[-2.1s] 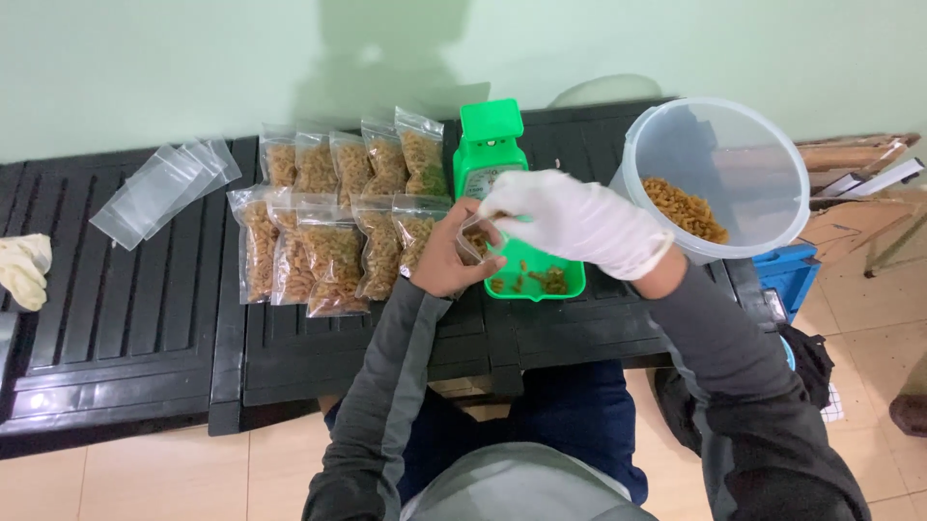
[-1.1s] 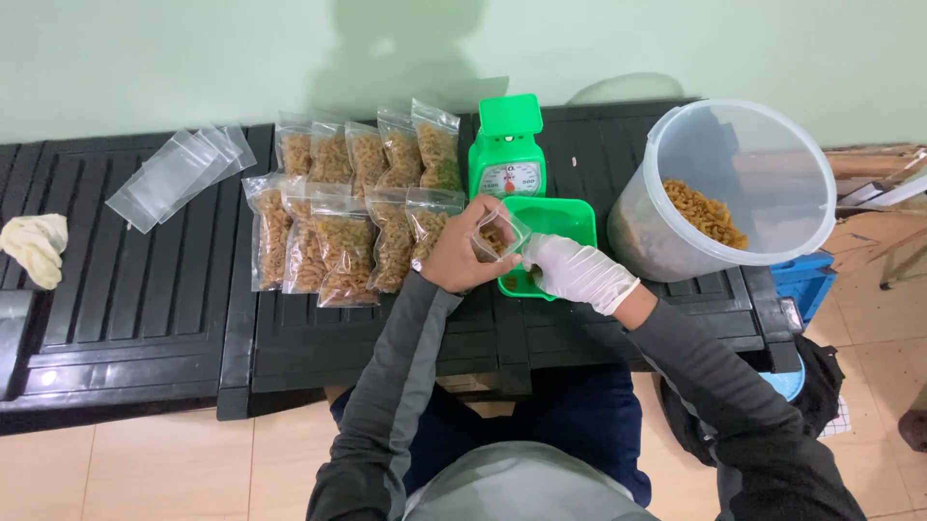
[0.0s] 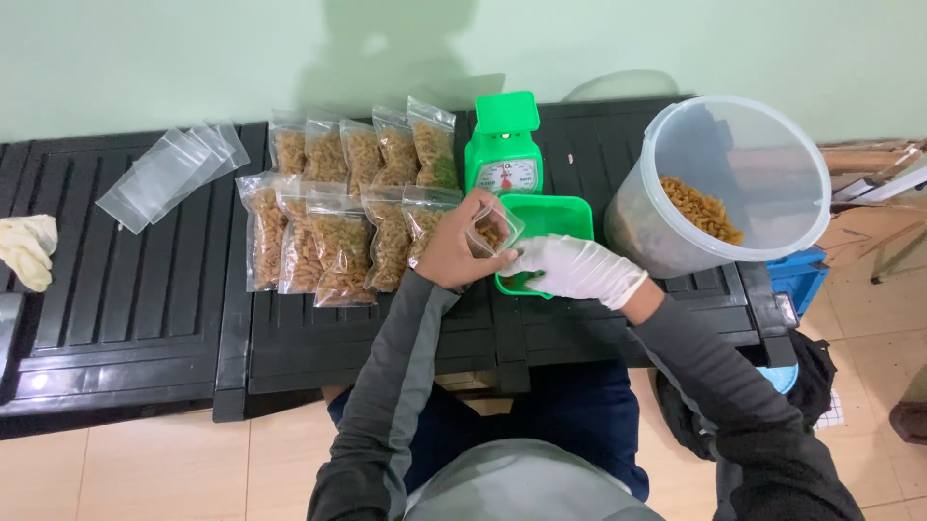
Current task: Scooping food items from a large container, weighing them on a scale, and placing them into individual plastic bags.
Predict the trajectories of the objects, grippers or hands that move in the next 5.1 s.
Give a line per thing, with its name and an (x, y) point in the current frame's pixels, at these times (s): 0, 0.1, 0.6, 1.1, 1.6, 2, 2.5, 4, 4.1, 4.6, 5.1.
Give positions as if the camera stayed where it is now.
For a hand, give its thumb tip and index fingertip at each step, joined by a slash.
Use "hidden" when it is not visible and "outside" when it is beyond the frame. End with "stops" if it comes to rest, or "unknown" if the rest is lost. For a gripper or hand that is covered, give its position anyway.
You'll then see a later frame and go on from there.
right hand: (524, 285)/(504, 272) (519, 282)/(497, 280) (524, 276)/(521, 274) (493, 236)/(499, 223) (533, 289)/(531, 237) (510, 293)/(521, 243) (562, 280)/(561, 272) (568, 283)/(560, 271) (561, 280)/(557, 267) (516, 224)/(523, 219) (545, 237)/(548, 230)

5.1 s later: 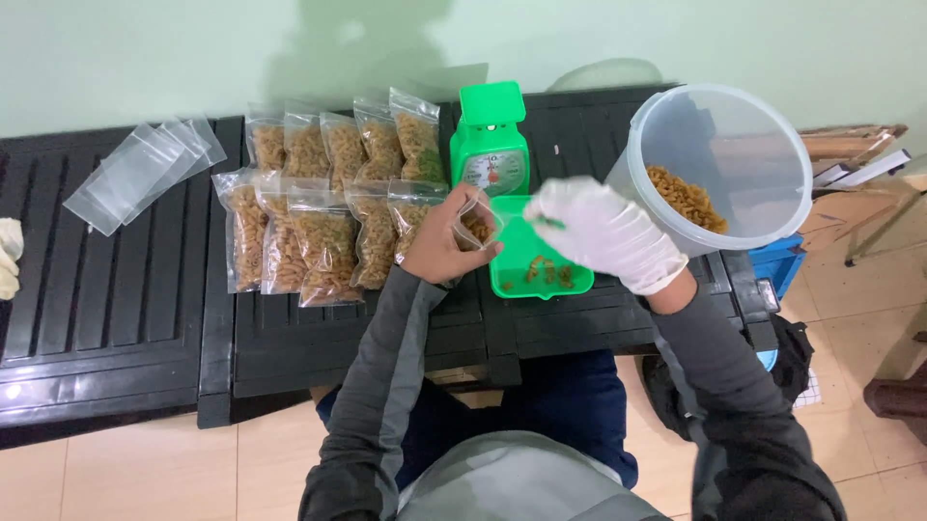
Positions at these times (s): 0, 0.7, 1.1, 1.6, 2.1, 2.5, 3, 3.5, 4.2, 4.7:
right hand: (533, 229)/(536, 222) (530, 260)/(531, 247) (537, 265)/(533, 254) (542, 236)/(541, 225) (493, 212)/(491, 204) (520, 270)/(519, 262) (522, 223)/(521, 216) (530, 266)/(523, 257) (520, 219)/(514, 209) (555, 276)/(552, 263)

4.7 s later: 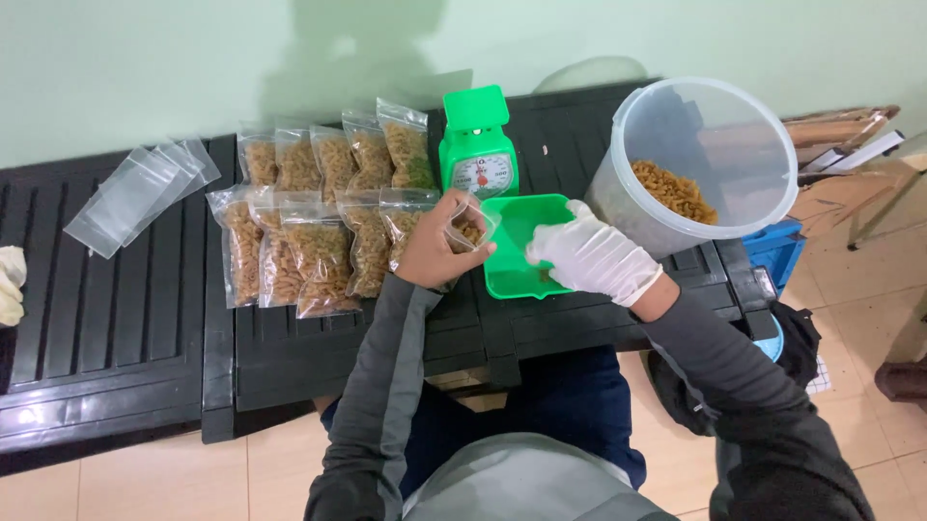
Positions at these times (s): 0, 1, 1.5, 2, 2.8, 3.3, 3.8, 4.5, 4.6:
right hand: (549, 272)/(545, 259) (529, 223)/(528, 221) (475, 205)/(478, 194) (544, 280)/(537, 254) (513, 220)/(513, 214) (546, 255)/(548, 243) (544, 265)/(550, 249) (512, 217)/(512, 211) (508, 243)/(512, 233)

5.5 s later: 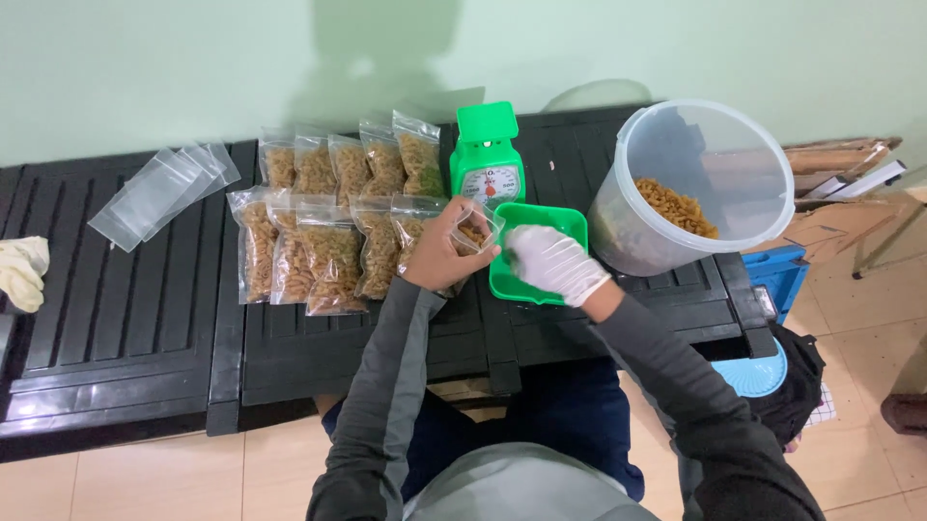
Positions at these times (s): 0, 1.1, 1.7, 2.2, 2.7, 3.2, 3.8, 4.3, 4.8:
clear zip bag of spiral pasta: (474, 233) (474, 233) (473, 241) (472, 258) (475, 338) (478, 351) (451, 337) (446, 326) (453, 331)
left hand: (497, 246)/(478, 225) (501, 249)/(483, 227) (498, 256)/(481, 230) (523, 282)/(467, 252) (458, 316)/(467, 303) (470, 321)/(466, 317) (442, 311)/(445, 314) (425, 306)/(437, 310) (451, 308)/(452, 314)
right hand: (517, 262)/(516, 253) (559, 282)/(564, 274) (493, 234)/(490, 230) (488, 289)/(490, 253) (498, 322)/(486, 316) (481, 325)/(472, 319) (454, 319)/(450, 315) (455, 310)/(450, 303) (461, 314)/(458, 311)

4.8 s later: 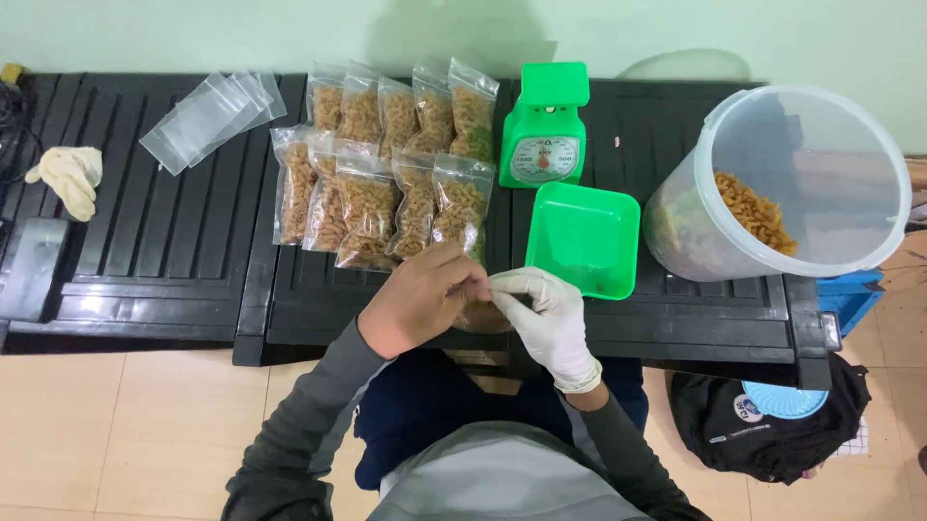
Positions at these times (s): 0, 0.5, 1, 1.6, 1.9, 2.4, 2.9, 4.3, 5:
clear zip bag of spiral pasta: (481, 310) (475, 300) (482, 304) (485, 309) (481, 307) (482, 314) (479, 322) (344, 76) (347, 97)
green square weighing tray: (582, 240) (582, 240) (582, 240) (582, 240) (582, 240) (582, 240) (582, 240) (585, 241) (666, 200)
left hand: (483, 285)/(483, 292) (466, 281)/(464, 284) (472, 283)/(475, 280) (485, 288)/(481, 277) (478, 284)/(478, 284) (475, 288)/(481, 290) (471, 296)/(473, 293) (370, 96)/(322, 76) (551, 166)/(546, 66)
right hand: (493, 294)/(490, 290) (497, 289)/(494, 284) (497, 285)/(493, 280) (502, 282)/(497, 280) (497, 291)/(495, 285) (488, 299)/(488, 299) (495, 301)/(491, 305) (622, 260)/(630, 254) (732, 233)/(740, 166)

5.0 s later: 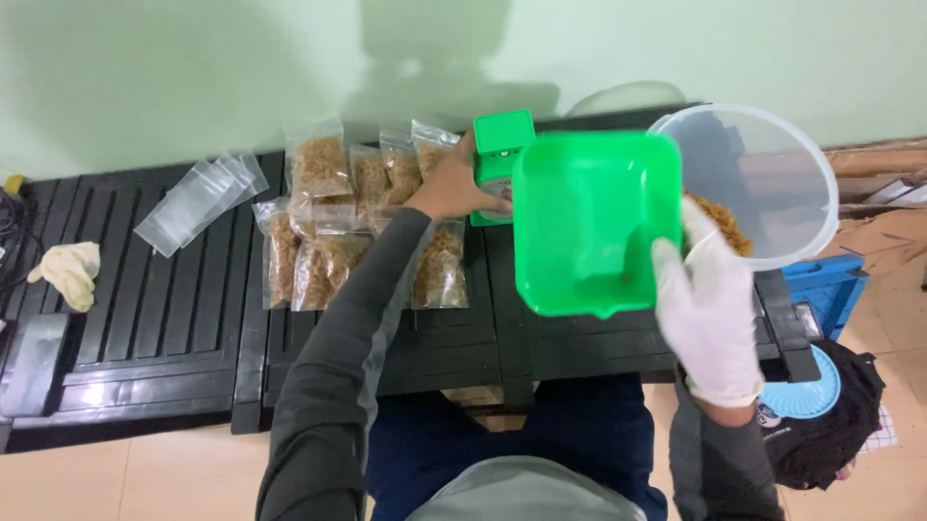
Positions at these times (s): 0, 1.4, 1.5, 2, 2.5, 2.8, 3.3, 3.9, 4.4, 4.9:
green square weighing tray: (597, 223) (513, 184) (513, 184) (524, 184) stops
green kitchen dial scale: (501, 169) (516, 259) stops
left hand: (513, 203)/(494, 118) (511, 263)/(500, 184) (511, 265)/(503, 183) (491, 241)/(478, 183) (462, 250)/(474, 188) (445, 175)/(479, 176) (454, 181)/(488, 188) (451, 180)/(490, 193) (342, 185)/(339, 172) (229, 215)/(176, 177)
right hand: (663, 243)/(659, 185) (575, 192)/(574, 160) (571, 192)/(573, 158) (582, 211)/(587, 170) (554, 199)/(588, 172) (589, 221)/(592, 206) (532, 267)/(536, 213) (580, 216)/(562, 196) (540, 299)/(561, 226) (511, 282)/(519, 216)

